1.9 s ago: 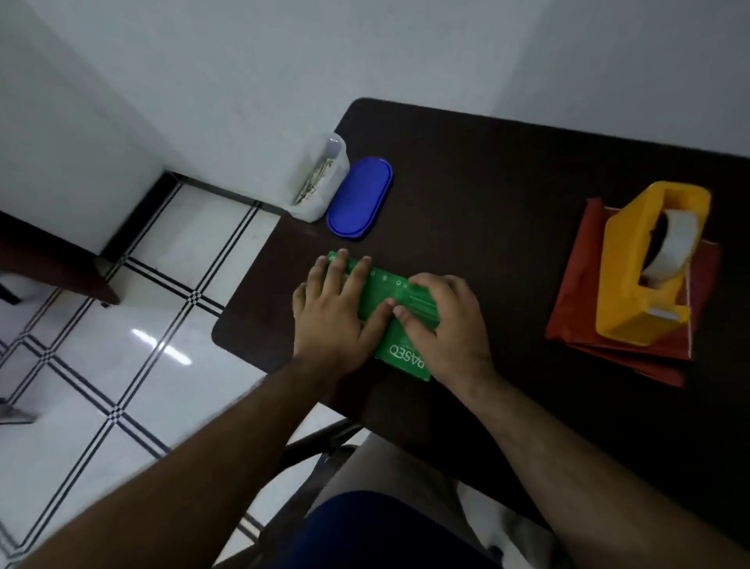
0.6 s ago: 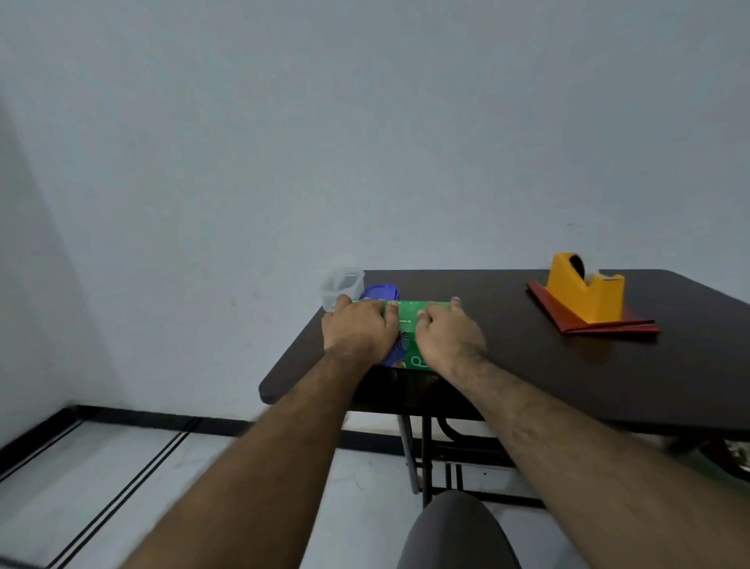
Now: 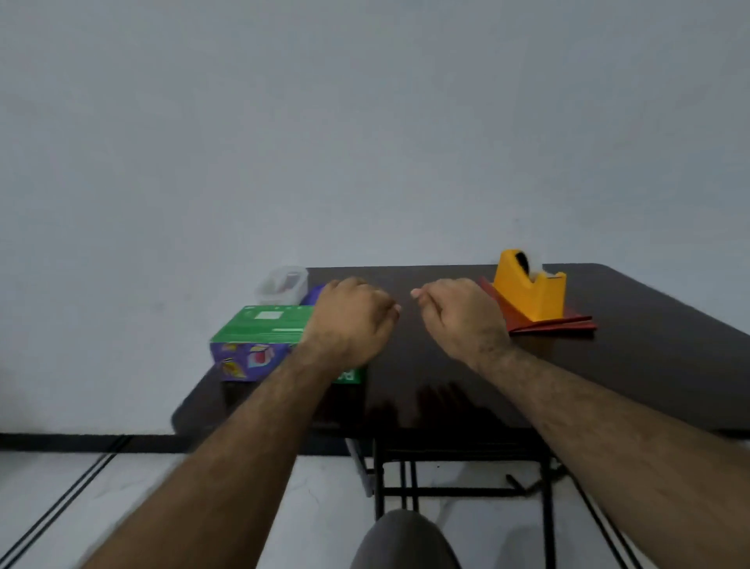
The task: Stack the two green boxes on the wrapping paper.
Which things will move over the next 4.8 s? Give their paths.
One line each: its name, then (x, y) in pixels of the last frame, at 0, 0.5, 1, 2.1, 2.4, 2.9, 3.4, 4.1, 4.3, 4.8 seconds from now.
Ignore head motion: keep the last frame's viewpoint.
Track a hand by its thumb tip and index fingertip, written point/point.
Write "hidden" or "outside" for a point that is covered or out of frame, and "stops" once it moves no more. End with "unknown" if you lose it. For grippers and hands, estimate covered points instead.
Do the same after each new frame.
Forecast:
red foil wrapping paper: (533, 319) (508, 312) (513, 313) (504, 284) (486, 273) (501, 295) (478, 297) (503, 280) (515, 303) (498, 366)
yellow tape dispenser: (529, 287) (521, 284) (538, 280) (544, 272) (553, 289) stops
left hand: (395, 308)/(376, 318) (538, 333)/(528, 308) (516, 319)/(511, 329) (472, 297)/(474, 295) (456, 255)/(454, 259) (514, 219)/(460, 187) (443, 198)/(448, 197) (396, 255)/(396, 253) (386, 268)/(384, 265) (429, 327)/(439, 333)
right hand: (417, 289)/(428, 308) (524, 285)/(555, 277) (542, 278)/(565, 281) (551, 270)/(557, 255) (530, 264)/(524, 244) (525, 205)/(500, 197) (501, 206)/(515, 129) (535, 237)/(520, 179) (516, 259)/(479, 213) (469, 379)/(430, 344)

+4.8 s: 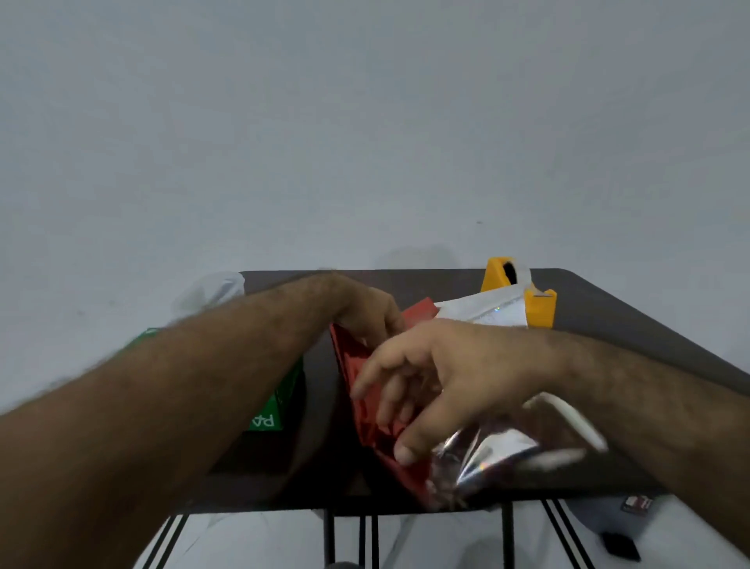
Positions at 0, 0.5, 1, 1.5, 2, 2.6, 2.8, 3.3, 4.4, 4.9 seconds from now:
green Paseo tissue box: (267, 405) (267, 405) (267, 405) (267, 405) (267, 405) (267, 405) (169, 416) (304, 301) (403, 343) (403, 343)
red foil wrapping paper: (451, 405) (399, 405) (420, 390) (414, 383) (423, 388) (397, 399) (397, 399) (397, 399) (397, 399) (402, 392)
left hand: (377, 351)/(388, 357) (393, 356)/(379, 337) (371, 343)/(386, 322) (339, 390)/(379, 347) (355, 401)/(390, 340) (223, 434)/(274, 330) (181, 433)/(253, 309) (320, 318)/(338, 240) (352, 400)/(308, 391) (319, 396)/(301, 335)
right hand: (404, 446)/(360, 394) (404, 392)/(413, 354) (416, 375)/(420, 350) (448, 373)/(431, 339) (406, 402)/(412, 339) (347, 432)/(359, 362) (331, 434)/(344, 370) (319, 442)/(334, 378) (454, 398)/(492, 387) (451, 395)/(485, 355)

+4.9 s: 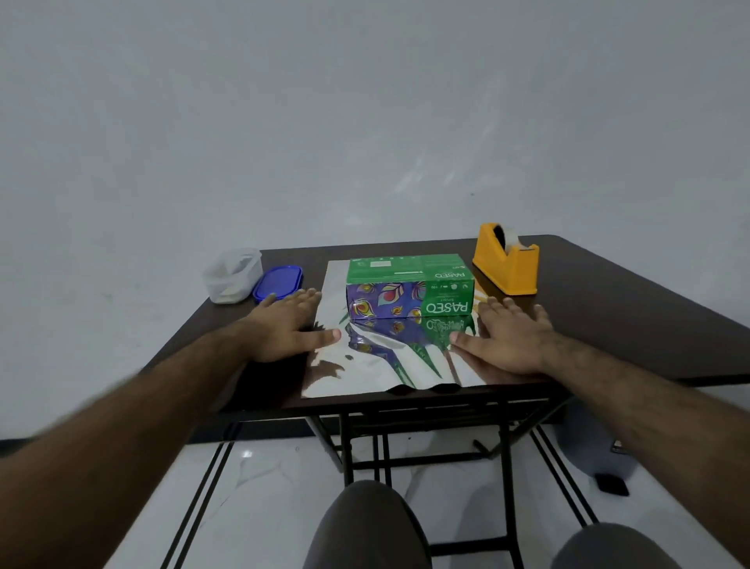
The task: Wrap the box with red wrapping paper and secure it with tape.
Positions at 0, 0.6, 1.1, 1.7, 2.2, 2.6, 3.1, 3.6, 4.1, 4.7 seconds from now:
red foil wrapping paper: (408, 328) (408, 332) (408, 332) (408, 332) (408, 332) (408, 332) (410, 356) (409, 349) (408, 332) (407, 326)
left hand: (340, 331)/(319, 293) (340, 365)/(325, 312) (351, 273)/(332, 252) (357, 314)/(344, 247) (364, 309)/(345, 248) (338, 220)/(341, 225) (346, 260)/(345, 257) (342, 253)/(345, 251) (326, 258)/(334, 252) (343, 276)/(350, 264)
right hand: (449, 331)/(478, 303) (453, 336)/(475, 309) (483, 294)/(480, 279) (466, 313)/(448, 288) (468, 312)/(448, 295) (464, 231)/(453, 220) (442, 257)/(434, 249) (442, 255)/(433, 248) (466, 244)/(453, 239) (429, 290)/(422, 252)

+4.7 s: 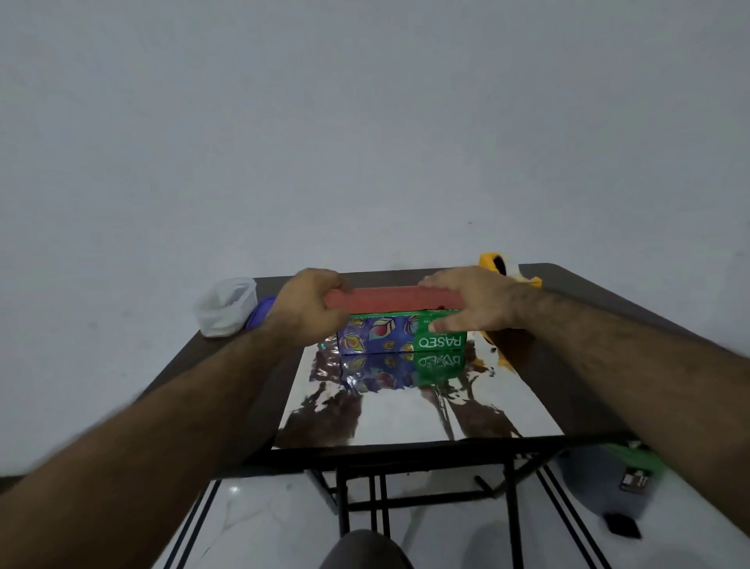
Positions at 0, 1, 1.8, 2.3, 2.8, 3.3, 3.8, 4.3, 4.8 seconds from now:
piece of clear tape: hidden hidden hidden hidden hidden hidden hidden (530, 281) (540, 309)
left hand: (341, 312)/(348, 298) (383, 323)/(378, 303) (383, 326)/(385, 316) (395, 318)/(400, 299) (394, 319)/(400, 307) stops
right hand: (431, 326)/(423, 284) (428, 323)/(425, 302) (428, 322)/(426, 311) (426, 322)/(427, 312) (525, 261)/(551, 270) (528, 279)/(538, 279) (533, 269)/(528, 272) (532, 287)/(533, 292) (536, 310)/(549, 312)

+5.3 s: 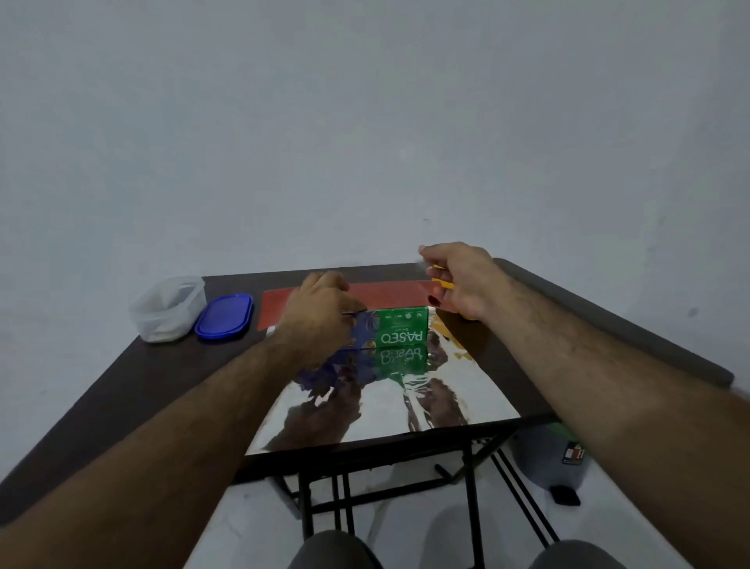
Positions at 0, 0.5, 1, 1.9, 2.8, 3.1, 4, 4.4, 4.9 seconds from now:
piece of clear tape: (423, 255) (365, 299) (357, 308) (360, 312) (361, 312) (359, 311) (365, 311) hidden hidden
left hand: (349, 314)/(365, 299) (340, 322)/(341, 276) (338, 321)/(335, 294) (336, 322)/(332, 297) (336, 322)/(333, 299) (336, 322)/(333, 298) (340, 319)/(347, 312) (399, 307)/(396, 286) (473, 286)/(456, 282)
right hand: (417, 253)/(422, 256) (367, 298)/(372, 297) (359, 307)/(383, 308) (371, 335)/(403, 314) (372, 308)/(376, 299) (363, 313)/(370, 302) (377, 311)/(382, 307) (483, 259)/(493, 267) (479, 275)/(490, 276)

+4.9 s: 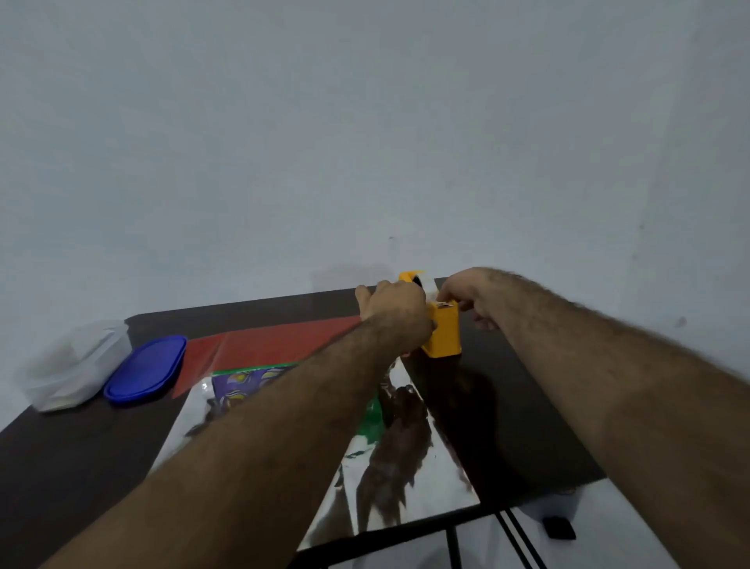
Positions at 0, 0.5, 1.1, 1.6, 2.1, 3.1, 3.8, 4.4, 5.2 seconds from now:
piece of clear tape: hidden (445, 298) (450, 304) (429, 300) (373, 311) (356, 328) (333, 320) (352, 336) (348, 350)
left hand: (434, 319)/(414, 315) (433, 313)/(419, 308) (431, 310)/(421, 309) (414, 292)/(408, 299) (359, 312)/(359, 314) (351, 338)/(348, 330) (315, 325)/(310, 330) (338, 339)/(330, 345) (325, 359)/(328, 355)
right hand: (441, 306)/(455, 304) (455, 301)/(452, 301) (458, 317)/(463, 317) (430, 305)/(434, 311) (375, 312)/(378, 317) (351, 327)/(361, 328) (372, 341)/(364, 322) (375, 359)/(373, 346) (378, 356)/(360, 342)

